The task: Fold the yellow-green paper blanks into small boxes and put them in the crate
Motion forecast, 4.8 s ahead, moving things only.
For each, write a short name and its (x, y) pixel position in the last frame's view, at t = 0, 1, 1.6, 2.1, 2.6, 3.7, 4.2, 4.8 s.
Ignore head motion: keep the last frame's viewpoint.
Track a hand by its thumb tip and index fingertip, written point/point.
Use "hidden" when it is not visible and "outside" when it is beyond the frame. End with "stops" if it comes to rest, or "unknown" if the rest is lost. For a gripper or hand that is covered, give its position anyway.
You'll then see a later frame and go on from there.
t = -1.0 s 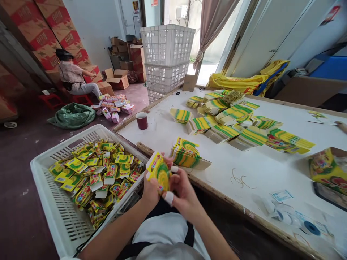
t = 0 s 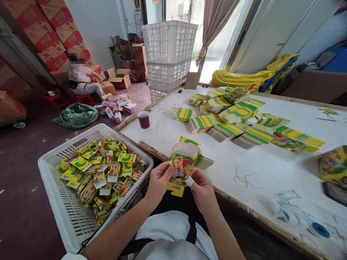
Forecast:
yellow-green paper box blank: (182, 168) (184, 175) (190, 184) (182, 177) (179, 176) (177, 174) (177, 167) (181, 170)
left hand: (174, 166)/(178, 163) (183, 188)/(179, 163) (186, 196)/(187, 177) (176, 186)/(178, 166) (176, 185)/(177, 167) (175, 184)/(175, 166) (179, 175)/(167, 157) (177, 167)/(177, 169)
right hand: (184, 177)/(184, 176) (198, 170)/(198, 173) (187, 177)/(185, 171) (188, 178)/(184, 164) (186, 186)/(182, 181) (186, 181)/(181, 177) (189, 177)/(185, 168) (193, 178)/(187, 173)

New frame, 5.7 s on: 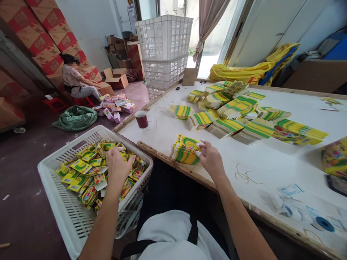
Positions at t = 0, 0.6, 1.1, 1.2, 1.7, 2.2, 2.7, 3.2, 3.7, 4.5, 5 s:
yellow-green paper box blank: (189, 144) (162, 173) (175, 175) (176, 175) (183, 176) (183, 181) (188, 178) (185, 179) (181, 176) (177, 174) (177, 174)
left hand: (132, 155)/(125, 150) (153, 162)/(168, 164) (171, 168)/(174, 162) (174, 165)/(177, 167) (191, 197)/(183, 167) (186, 191)/(181, 171) (187, 192)/(187, 166) (184, 194)/(183, 170) (180, 184)/(178, 169) (178, 184)/(176, 166) (178, 184)/(177, 165)
right hand: (200, 151)/(200, 142) (166, 189)/(173, 167) (182, 181)/(180, 175) (185, 179)/(183, 179) (196, 177)/(185, 175) (196, 169)/(193, 173) (195, 176)/(190, 172) (185, 181)/(182, 166) (188, 180)/(183, 166) (185, 180)/(179, 173) (185, 180)/(179, 166)

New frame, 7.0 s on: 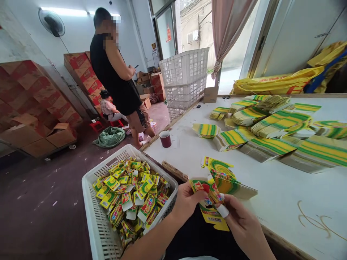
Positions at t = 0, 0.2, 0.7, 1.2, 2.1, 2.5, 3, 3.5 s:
yellow-green paper box blank: (209, 201) (210, 200) (211, 206) (221, 211) (221, 223) (214, 207) (211, 210) (207, 201)
left hand: (209, 191)/(208, 190) (208, 195)/(211, 191) (223, 239)/(212, 198) (222, 229)/(212, 192) (213, 239)/(215, 216) (210, 222)/(207, 201) (211, 224)/(210, 202) (202, 211)/(201, 191)
right hand: (218, 206)/(213, 200) (221, 208)/(214, 204) (221, 212)/(211, 214) (240, 206)/(236, 203) (216, 213)/(212, 203) (224, 214)/(217, 193) (224, 220)/(215, 214) (218, 206)/(217, 184)

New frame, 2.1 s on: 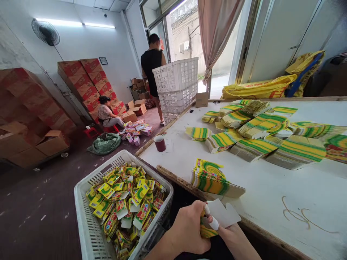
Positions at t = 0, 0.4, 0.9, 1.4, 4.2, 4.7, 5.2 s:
yellow-green paper box blank: (213, 222) (206, 208) (203, 211) (199, 202) hidden hidden hidden
left hand: (205, 239)/(206, 217) (203, 223)/(200, 202) (203, 225)/(202, 203) (195, 212)/(193, 192) (218, 222)/(209, 187) (221, 223)/(215, 193) (213, 219)/(210, 199)
right hand: (208, 214)/(205, 204) (215, 214)/(209, 193) (215, 219)/(206, 215) (209, 206)/(208, 185) (209, 195)/(203, 186) (238, 204)/(217, 185) (224, 199)/(212, 189)

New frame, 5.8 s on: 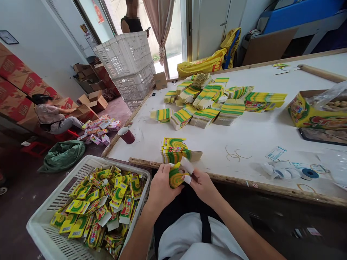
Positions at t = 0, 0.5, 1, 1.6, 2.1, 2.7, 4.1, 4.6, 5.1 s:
yellow-green paper box blank: (178, 175) (175, 175) (175, 174) (173, 168) (165, 169) hidden hidden hidden hidden
yellow-green paper box blank: hidden hidden hidden hidden hidden (174, 145) (169, 171) (178, 179) (180, 181)
left hand: (179, 184)/(174, 168) (179, 185)/(172, 166) (179, 182)/(172, 163) (170, 168)/(163, 162) (158, 168)/(155, 163) (150, 165)/(144, 160) (176, 179)/(165, 163) (183, 186)/(175, 169) (179, 191)/(176, 176)
right hand: (181, 176)/(176, 161) (184, 177)/(178, 179) (184, 178)/(175, 175) (186, 170)/(178, 169) (177, 172)/(178, 153) (185, 152)/(181, 142) (184, 170)/(173, 170) (184, 165)/(179, 165) (176, 174)/(171, 169)

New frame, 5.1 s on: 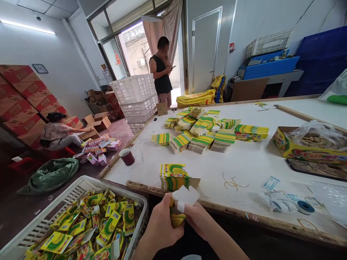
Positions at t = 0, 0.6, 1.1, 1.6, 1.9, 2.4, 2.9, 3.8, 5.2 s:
yellow-green paper box blank: (180, 209) (174, 198) (170, 198) (130, 200) hidden hidden hidden hidden hidden
yellow-green paper box blank: hidden hidden hidden (176, 171) (174, 176) (165, 192) (160, 192) (175, 194) (183, 200)
left hand: (179, 221)/(176, 202) (174, 216)/(170, 194) (172, 211)/(168, 193) (136, 198)/(124, 186) (168, 196)/(159, 181) (163, 186)/(167, 179) (154, 185)/(162, 181) (184, 208)/(177, 186) (184, 213)/(179, 190)
right hand: (176, 200)/(171, 195) (181, 198)/(173, 181) (179, 202)/(170, 200) (186, 175)/(182, 167) (186, 181)/(183, 170) (172, 196)/(178, 187) (164, 207)/(169, 190) (184, 195)/(174, 198) (179, 200)/(175, 188)

